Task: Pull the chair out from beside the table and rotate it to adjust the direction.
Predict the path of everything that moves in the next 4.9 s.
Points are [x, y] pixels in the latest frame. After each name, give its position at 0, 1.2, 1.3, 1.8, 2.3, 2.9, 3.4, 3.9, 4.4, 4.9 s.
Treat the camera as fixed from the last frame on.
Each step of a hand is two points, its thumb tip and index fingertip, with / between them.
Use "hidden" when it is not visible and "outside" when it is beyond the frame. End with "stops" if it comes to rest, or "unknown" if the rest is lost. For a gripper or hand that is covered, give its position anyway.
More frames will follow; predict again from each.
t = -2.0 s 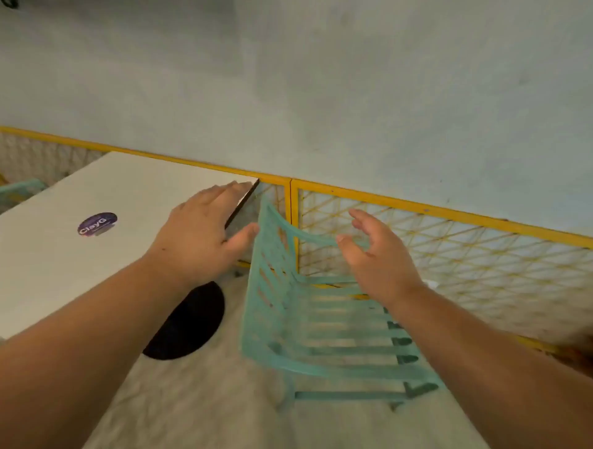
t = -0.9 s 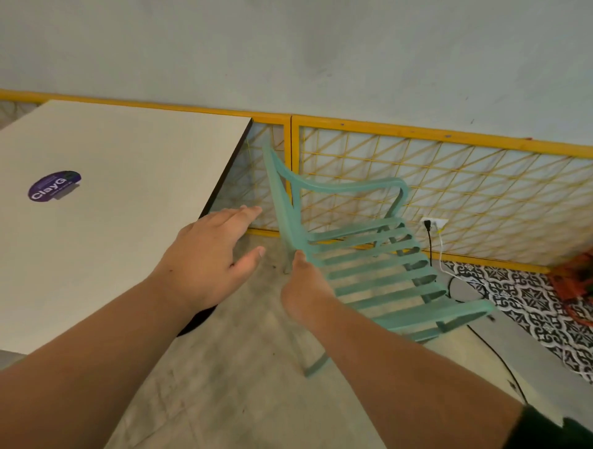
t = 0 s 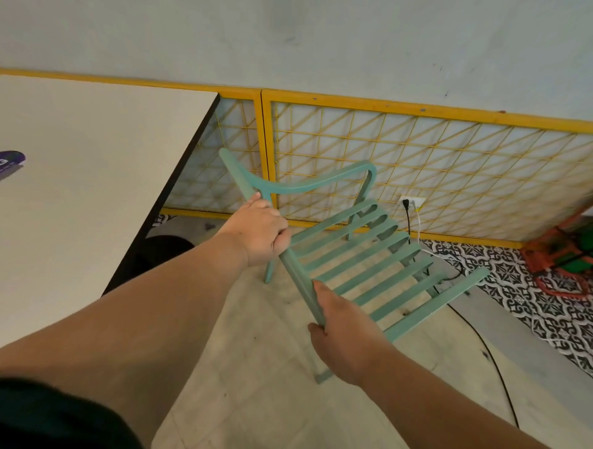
mint green slatted armchair: [338, 255] [362, 261] [364, 260] [367, 252] [360, 250] [357, 261] [354, 269] [363, 266] stops
left hand: [283, 230]/[274, 242] [353, 277]/[329, 286] [363, 277]/[334, 286] [356, 261]/[334, 227] [294, 247]/[266, 263] [320, 286]/[293, 299] [365, 310]/[350, 312] [432, 318]/[382, 344] [434, 313]/[389, 340] [410, 342]/[401, 341]
right hand: [309, 317]/[310, 276] [446, 345]/[434, 348] [451, 346]/[443, 347] [420, 323]/[435, 295] [368, 290]/[399, 310] [407, 302]/[440, 319] [455, 288]/[474, 305] [483, 267]/[497, 284] [462, 289]/[499, 260] [449, 295]/[495, 270]

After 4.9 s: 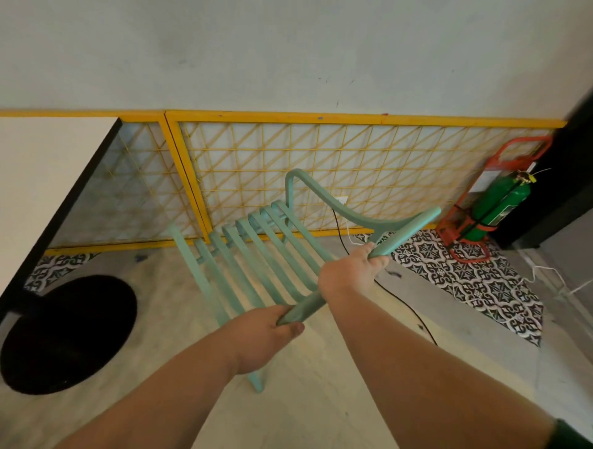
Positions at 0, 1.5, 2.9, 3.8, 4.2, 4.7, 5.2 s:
mint green slatted armchair: [278, 264] [285, 269] [284, 271] [291, 270] [287, 269] [281, 264] [272, 261]
left hand: [302, 321]/[299, 323] [230, 314]/[227, 317] [265, 324]/[264, 320] [264, 323]/[243, 315] [264, 326]/[243, 315] [280, 323]/[252, 318] [283, 320]/[257, 313]
right hand: [341, 273]/[375, 244] [360, 252]/[383, 224] [373, 224]/[366, 226] [330, 331]/[338, 332] [331, 323]/[344, 325] [347, 313]/[365, 309] [343, 287]/[347, 274]

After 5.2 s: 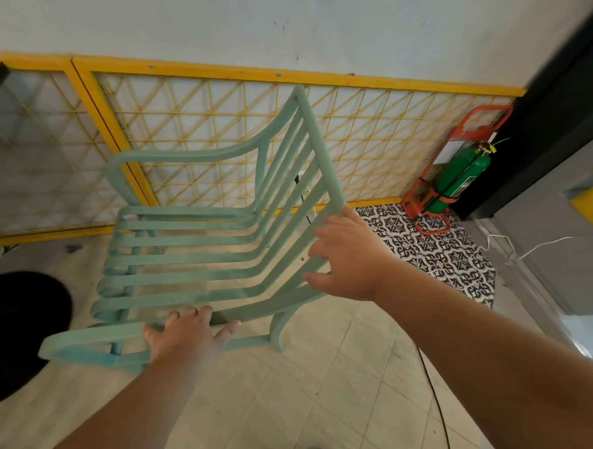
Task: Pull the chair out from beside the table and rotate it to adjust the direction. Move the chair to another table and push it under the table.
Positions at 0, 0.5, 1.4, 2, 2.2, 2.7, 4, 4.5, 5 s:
mint green slatted armchair: [222, 245] [222, 246] [216, 244] [211, 235] stops
left hand: [237, 316]/[208, 307] [201, 320]/[167, 307] [200, 307]/[169, 323] [124, 272]/[87, 221] [22, 235]/outside unknown
right hand: [306, 274]/[311, 257] [342, 242]/[352, 205] [344, 216]/[342, 180] [285, 195]/[321, 148] [184, 192]/[245, 115] outside unknown

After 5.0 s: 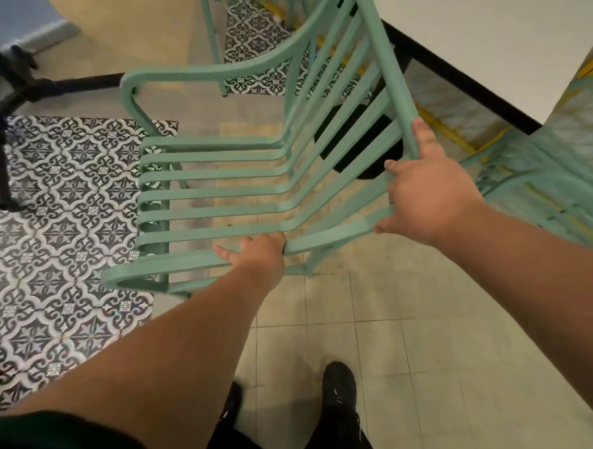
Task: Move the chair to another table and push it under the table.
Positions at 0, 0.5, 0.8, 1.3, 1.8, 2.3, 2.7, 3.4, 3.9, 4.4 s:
mint green slatted armchair: [264, 171] [264, 173] [260, 176] [255, 174] [255, 173] [254, 169] [259, 169] [263, 172] [277, 176] [276, 174]
left hand: [260, 266]/[279, 256] [245, 270]/[267, 254] [224, 259]/[243, 250] [205, 249]/[218, 244] [202, 244]/[213, 237] [233, 253]/[234, 247] [372, 194]/[357, 185] [337, 233]/[345, 157] [333, 249]/[349, 176] [309, 268]/[337, 191]
right hand: [371, 224]/[393, 187] [365, 241]/[388, 201] [341, 257]/[363, 245] [305, 254]/[327, 256] [294, 255]/[310, 255] [342, 118]/[344, 112] [371, 91]/[383, 75] [379, 97]/[389, 75] [393, 123]/[416, 91] [386, 144]/[422, 102]

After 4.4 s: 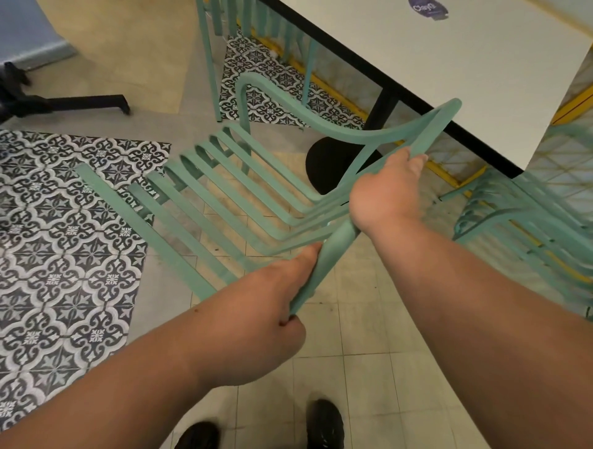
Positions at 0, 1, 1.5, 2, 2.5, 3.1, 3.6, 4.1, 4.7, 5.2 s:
mint green slatted armchair: [269, 206] [248, 214] [245, 206] [239, 194] [229, 184] [235, 176] [249, 183] [251, 184] [245, 183] [241, 177]
left hand: [302, 315]/[334, 235] [208, 276]/[175, 248] [191, 250]/[170, 218] [178, 226]/[164, 196] [174, 205]/[168, 191] [272, 243]/[240, 233] [262, 242]/[211, 247] [222, 257]/[176, 256] [170, 229]/[129, 225] [182, 175]/[167, 165]
right hand: [379, 184]/[414, 146] [304, 285]/[335, 247] [261, 268]/[314, 244] [223, 251]/[290, 237] [216, 243]/[285, 231] [338, 200]/[352, 175] [348, 194]/[392, 199] [326, 218]/[380, 223] [283, 218]/[349, 233] [311, 223]/[331, 200]

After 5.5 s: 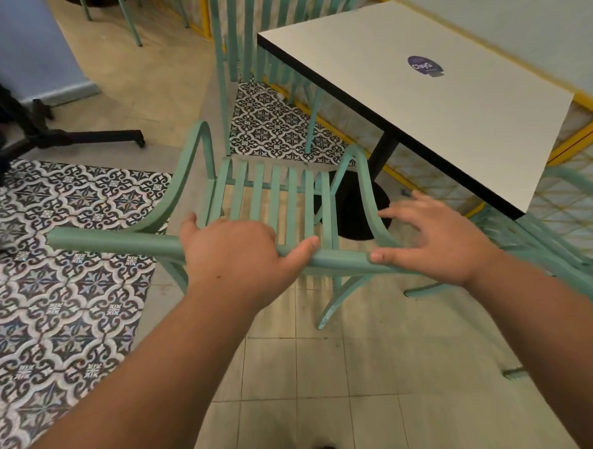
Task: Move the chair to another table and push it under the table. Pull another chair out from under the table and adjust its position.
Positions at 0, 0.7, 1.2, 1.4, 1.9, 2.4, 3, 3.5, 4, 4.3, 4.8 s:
mint green slatted armchair: [271, 218] [272, 232] [279, 250] [281, 250] [283, 249] [278, 249] [280, 252] [282, 250] [277, 245] [268, 236] [268, 236]
left hand: [315, 232]/[263, 268] [262, 245]/[221, 276] [239, 265]/[202, 290] [235, 265]/[194, 291] [148, 233]/[67, 208] [133, 209]/[62, 172] [134, 192]/[74, 150] [213, 243]/[190, 266] [219, 238]/[211, 261] [69, 189]/[36, 81] outside
right hand: [369, 253]/[375, 217] [350, 283]/[376, 319] [331, 333]/[372, 370] [326, 331]/[369, 366] [354, 353]/[326, 339] [318, 353]/[296, 347] [302, 346]/[286, 343] [245, 305]/[266, 330] [249, 300]/[272, 330] [149, 263]/[217, 191] outside

